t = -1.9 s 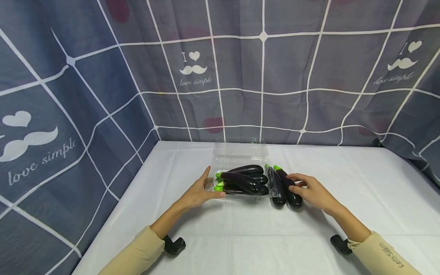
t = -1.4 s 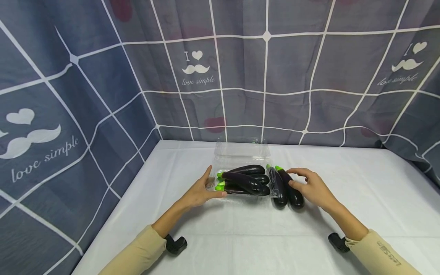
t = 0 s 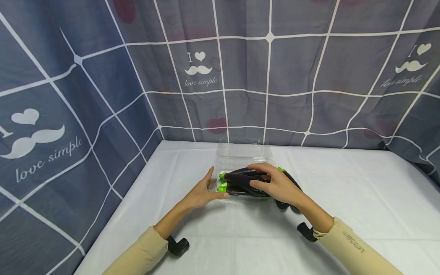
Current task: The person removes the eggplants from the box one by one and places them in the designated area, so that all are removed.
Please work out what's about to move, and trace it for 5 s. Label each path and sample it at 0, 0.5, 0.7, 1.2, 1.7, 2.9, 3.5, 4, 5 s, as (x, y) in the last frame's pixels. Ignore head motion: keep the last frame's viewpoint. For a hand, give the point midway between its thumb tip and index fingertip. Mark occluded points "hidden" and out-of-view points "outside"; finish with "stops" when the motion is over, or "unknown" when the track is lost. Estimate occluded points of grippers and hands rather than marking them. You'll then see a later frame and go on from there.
dark purple eggplant with green stem: (245, 181) (245, 181) (245, 181) (243, 180) (243, 180) (254, 170) (261, 170) (270, 173) (302, 182)
right hand: (247, 176) (236, 175) (235, 174) (236, 181) (237, 182) (250, 167) (258, 168) (267, 172) (300, 175)

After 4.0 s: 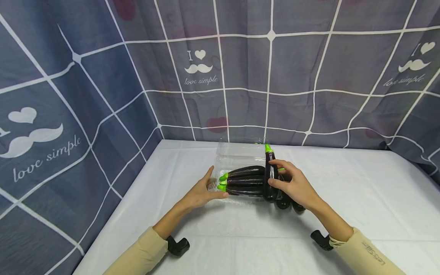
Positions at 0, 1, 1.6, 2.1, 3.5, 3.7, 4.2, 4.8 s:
dark purple eggplant with green stem: (271, 173) (303, 182) (313, 190) stops
right hand: (268, 172) (301, 176) (308, 185) stops

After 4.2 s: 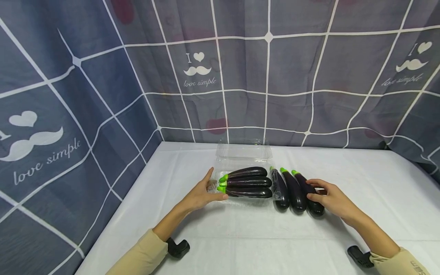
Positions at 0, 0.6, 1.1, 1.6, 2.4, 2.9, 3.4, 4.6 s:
right hand: (306, 191) (308, 189) (311, 186) (307, 180) (276, 181) (260, 181) (246, 182) (240, 192)

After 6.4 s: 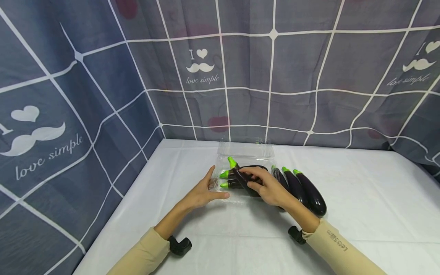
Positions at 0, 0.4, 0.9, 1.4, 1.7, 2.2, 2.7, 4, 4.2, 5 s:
dark purple eggplant with green stem: (245, 180) (251, 172) (253, 171) (254, 171) (254, 169) (257, 167) (275, 171) (335, 191) (333, 193) (330, 195)
right hand: (242, 179) (245, 173) (248, 172) (250, 170) (251, 168) (255, 165) (273, 168) (331, 187) (328, 189) (326, 190)

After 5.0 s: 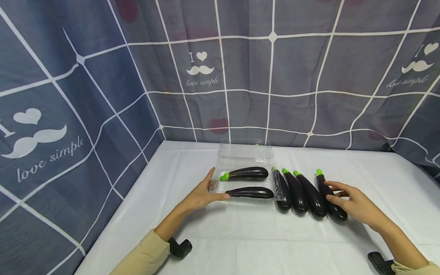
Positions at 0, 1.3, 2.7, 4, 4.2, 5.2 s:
right hand: (326, 192) (327, 197) (328, 195) (330, 192) (332, 187) (295, 183)

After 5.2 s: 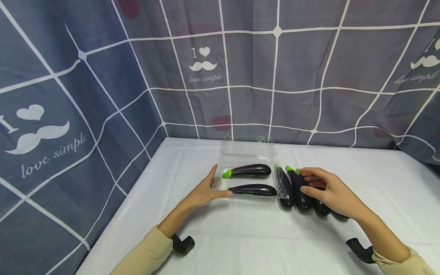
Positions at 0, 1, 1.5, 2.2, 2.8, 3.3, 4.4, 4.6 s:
dark purple eggplant with green stem: (252, 189) (252, 189) (252, 189) (249, 190) (248, 188) (249, 184) (252, 174) (253, 171)
right hand: (299, 182) (253, 184) (248, 184) (245, 192) (246, 190) (247, 188) (247, 177) (248, 174)

